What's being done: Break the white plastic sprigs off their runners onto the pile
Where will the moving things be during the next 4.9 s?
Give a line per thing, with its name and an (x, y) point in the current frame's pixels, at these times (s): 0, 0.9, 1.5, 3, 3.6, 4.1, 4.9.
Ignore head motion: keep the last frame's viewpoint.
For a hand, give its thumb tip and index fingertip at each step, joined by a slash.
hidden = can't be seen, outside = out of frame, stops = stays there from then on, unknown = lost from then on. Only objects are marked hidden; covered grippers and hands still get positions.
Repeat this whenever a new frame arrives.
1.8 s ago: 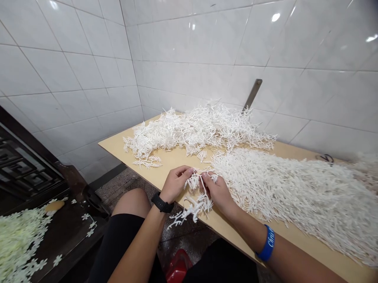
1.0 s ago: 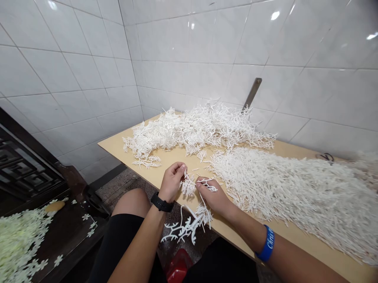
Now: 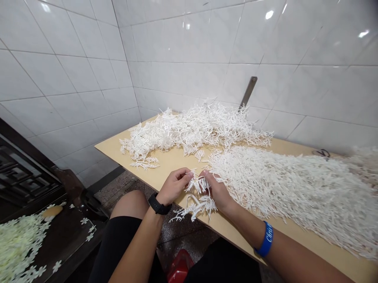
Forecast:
tangled white plastic sprig bunch: (198, 197) (199, 203) (183, 230) (196, 201) (203, 186) (198, 186) (181, 173)
left hand: (196, 174)/(193, 182) (187, 167)/(201, 171) (187, 164)/(190, 170) (191, 170)/(195, 168) (203, 193)/(203, 179) (196, 188)/(204, 191) (169, 164)/(170, 175)
right hand: (202, 170)/(201, 183) (202, 173)/(198, 183) (179, 212)/(188, 228) (204, 173)/(201, 188) (221, 160)/(209, 174) (221, 160)/(212, 170) (230, 144)/(234, 155)

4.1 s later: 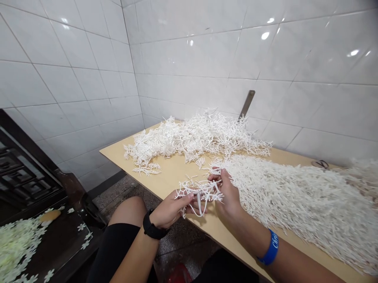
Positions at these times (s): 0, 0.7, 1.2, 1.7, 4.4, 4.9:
tangled white plastic sprig bunch: (198, 193) (183, 180) (161, 172) (40, 183) hidden hidden
left hand: (196, 194)/(204, 198) (171, 170)/(172, 181) (161, 165)/(158, 175) (74, 167)/(87, 173) (222, 133)/(220, 132) (223, 133)/(222, 131)
right hand: (221, 168)/(212, 177) (230, 153)/(233, 164) unknown

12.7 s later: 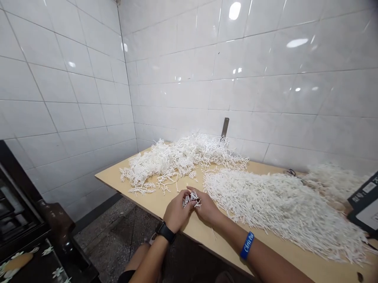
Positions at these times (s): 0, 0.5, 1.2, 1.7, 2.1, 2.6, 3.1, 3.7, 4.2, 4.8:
white plastic runner with sprigs: (191, 198) (178, 195) (176, 193) (174, 194) (179, 196) (187, 199) (194, 206) (194, 207) stops
left hand: (194, 203)/(193, 195) (182, 189)/(180, 195) (180, 188)/(178, 191) (176, 190)/(178, 189) unknown
right hand: (194, 206)/(186, 190) (190, 210)/(183, 212) (204, 216)/(191, 216) (200, 214)/(190, 212) unknown

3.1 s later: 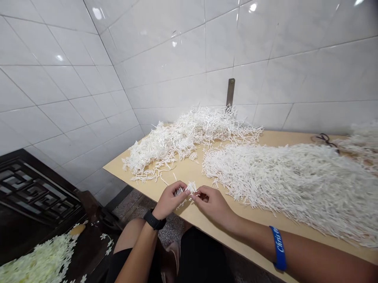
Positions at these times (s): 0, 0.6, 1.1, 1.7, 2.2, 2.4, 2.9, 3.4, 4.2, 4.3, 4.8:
white plastic runner with sprigs: (188, 191) (189, 192) (188, 194) (187, 194) (186, 190) (186, 186) (188, 182) (183, 189) (183, 199) (183, 200) (184, 204)
left hand: (190, 189)/(188, 192) (186, 188)/(188, 192) (185, 189)/(188, 191) (189, 194)/(190, 194) (176, 185)/(179, 178) (169, 183)/(166, 174) (202, 208)/(199, 186) (193, 193)/(188, 172) (198, 196)/(204, 183) (198, 196)/(203, 181) (201, 199)/(205, 182)
right hand: (193, 194)/(196, 202) (195, 199)/(197, 205) (194, 200)/(198, 207) (194, 201)/(196, 208) (193, 195)/(192, 199) (199, 184)/(198, 190) (201, 185)/(195, 185) (196, 200)/(188, 200) (197, 198)/(197, 204) (198, 199)/(199, 205) (199, 200)/(199, 207)

